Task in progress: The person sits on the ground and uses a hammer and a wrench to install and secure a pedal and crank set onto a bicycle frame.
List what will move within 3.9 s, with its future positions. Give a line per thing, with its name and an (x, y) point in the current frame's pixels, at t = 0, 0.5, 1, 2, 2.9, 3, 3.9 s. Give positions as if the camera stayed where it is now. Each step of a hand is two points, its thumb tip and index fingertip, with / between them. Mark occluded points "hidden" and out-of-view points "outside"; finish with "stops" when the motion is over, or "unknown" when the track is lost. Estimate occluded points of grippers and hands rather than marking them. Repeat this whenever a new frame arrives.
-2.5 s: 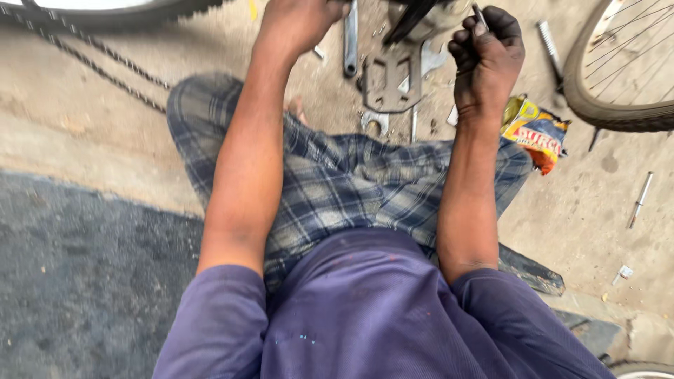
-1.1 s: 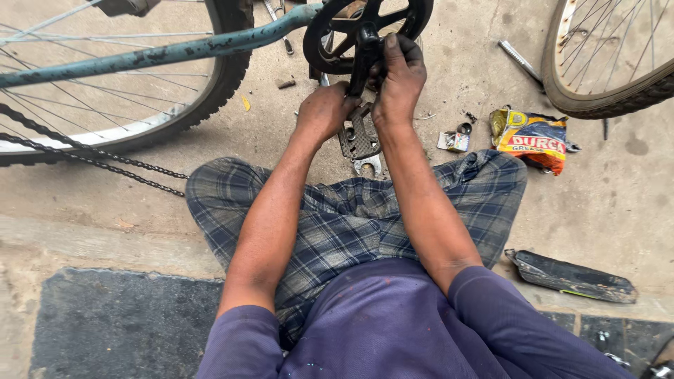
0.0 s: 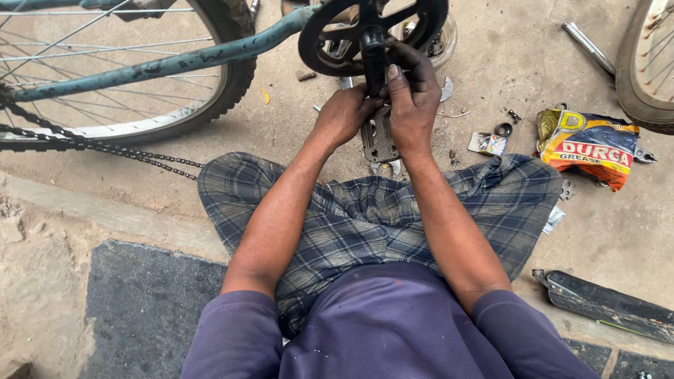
black crankset with pedal: (372, 44) (338, 41) stops
left hand: (380, 100)/(372, 99) (339, 87)/(333, 87) (276, 14)/(274, 19) (254, 39)/(269, 53) outside outside (305, 133)/(289, 107)
right hand: (393, 65)/(396, 46) (427, 126)/(431, 122) (394, 138)/(395, 131) (385, 88)/(383, 91) (395, 105)/(392, 106) (397, 105)/(393, 106) (411, 119)/(413, 118)

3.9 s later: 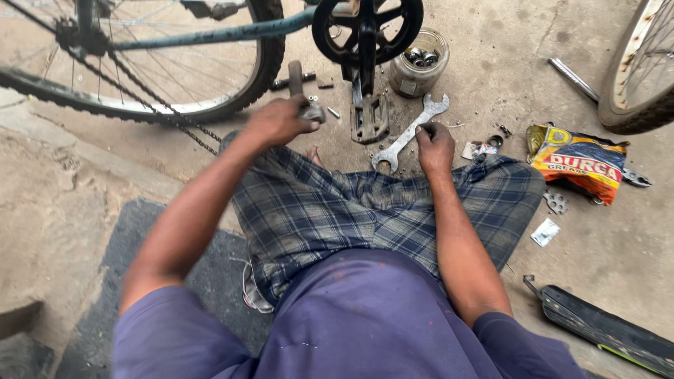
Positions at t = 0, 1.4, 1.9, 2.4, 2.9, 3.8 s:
black crankset with pedal: (366, 32) (400, 34) (395, 29) (376, 24) (373, 18) (388, 8)
wooden-handled hammer: (300, 95) (423, 91) (408, 79) (380, 62) (366, 50) (400, 8)
left hand: (318, 126)/(307, 103) (390, 94)/(381, 85) (396, 88)/(390, 82) (405, 91)/(398, 78) (412, 62)/(410, 64) (448, 42)/(451, 51)
right hand: (418, 129)/(421, 129) (423, 122)/(436, 113) (400, 97)/(406, 94) (383, 73)/(387, 79) (374, 72)/(386, 68) (422, 43)/(433, 26)

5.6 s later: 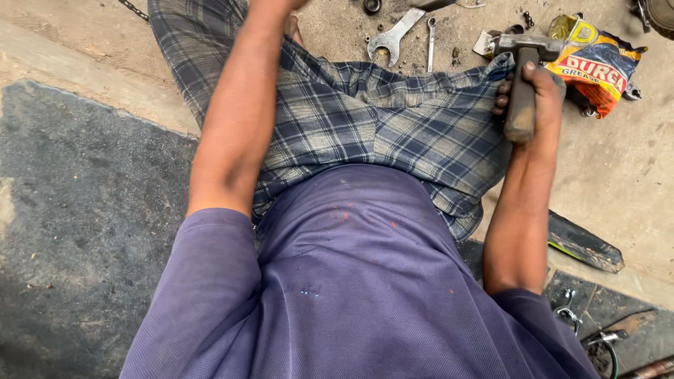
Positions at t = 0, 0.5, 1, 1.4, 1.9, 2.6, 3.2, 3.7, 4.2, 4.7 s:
wooden-handled hammer: (523, 76) (490, 35) (495, 87) stops
right hand: (531, 65)/(514, 73) (492, 49)/(500, 42) (381, 55)/(393, 44) (409, 49)/(417, 46) outside outside outside outside outside unknown

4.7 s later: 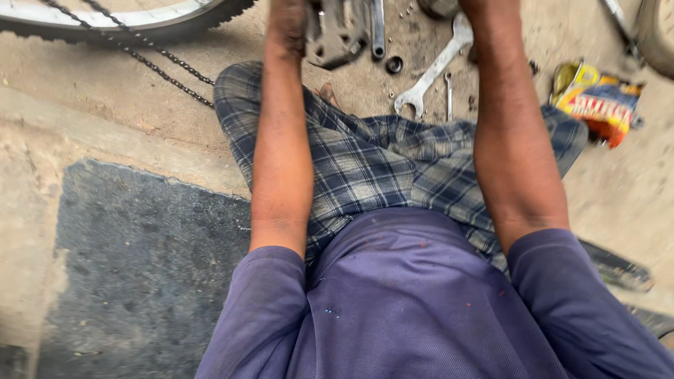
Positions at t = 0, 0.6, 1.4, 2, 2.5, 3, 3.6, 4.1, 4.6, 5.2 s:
black crankset with pedal: (337, 29) (369, 50) (361, 14) outside (367, 14) outside outside outside outside outside
slim silver ring wrench: (449, 97) (449, 97) (449, 97) (449, 97) (449, 97) (404, 89) outside outside outside outside
left hand: outside (352, 31)/(352, 18) (348, 50)/(341, 24) (356, 73)/(338, 55) outside (367, 23)/(355, 12) outside outside outside outside

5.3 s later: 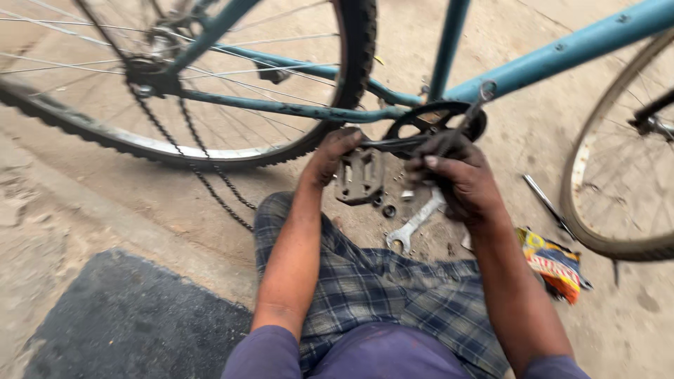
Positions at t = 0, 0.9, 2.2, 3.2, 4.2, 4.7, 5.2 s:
black crankset with pedal: (430, 128) (440, 136) (397, 130) (411, 121) (397, 132) (398, 131) (392, 129)
slim silver ring wrench: (461, 128) (460, 116) (442, 157) (394, 148) (458, 134) (399, 160) (406, 152)
left hand: (360, 138)/(367, 148) (375, 132)/(379, 146) (332, 131)/(336, 140) (347, 143)/(348, 145) (325, 126)/(331, 133) (327, 126)/(333, 134) (317, 124)/(323, 137)
right hand: (435, 163)/(433, 152) (448, 130)/(458, 141) (430, 146)/(424, 150) (381, 164)/(374, 151) (485, 117)/(457, 136) (380, 162)/(384, 159) (394, 152)/(392, 148)

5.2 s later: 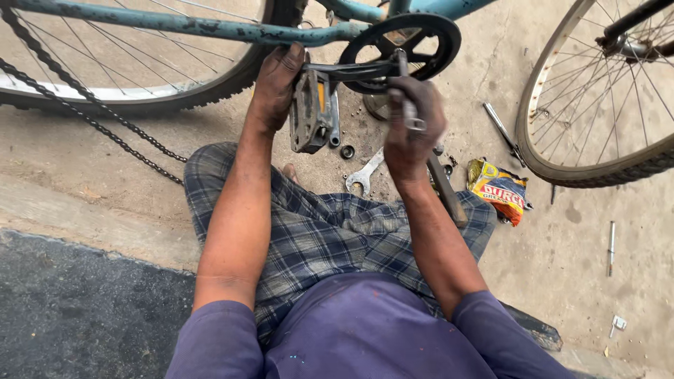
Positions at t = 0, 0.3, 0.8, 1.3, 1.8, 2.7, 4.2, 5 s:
slim silver ring wrench: (408, 93) (395, 95) (469, 64) (464, 56) (426, 106) (426, 115) (503, 63) (471, 57)
left hand: (300, 47)/(307, 67) (305, 47)/(308, 66) (305, 46)/(310, 62) (305, 48)/(315, 60) (313, 51)/(317, 65) (321, 52)/(325, 61) (310, 49)/(317, 60) (311, 49)/(321, 56)
right hand: (395, 92)/(392, 86) (372, 105)/(378, 99) (499, 59)/(483, 60) (490, 49)/(474, 50) (444, 108)/(430, 108) (420, 121)/(419, 123) (553, 78)/(528, 73) (508, 48)/(489, 53)

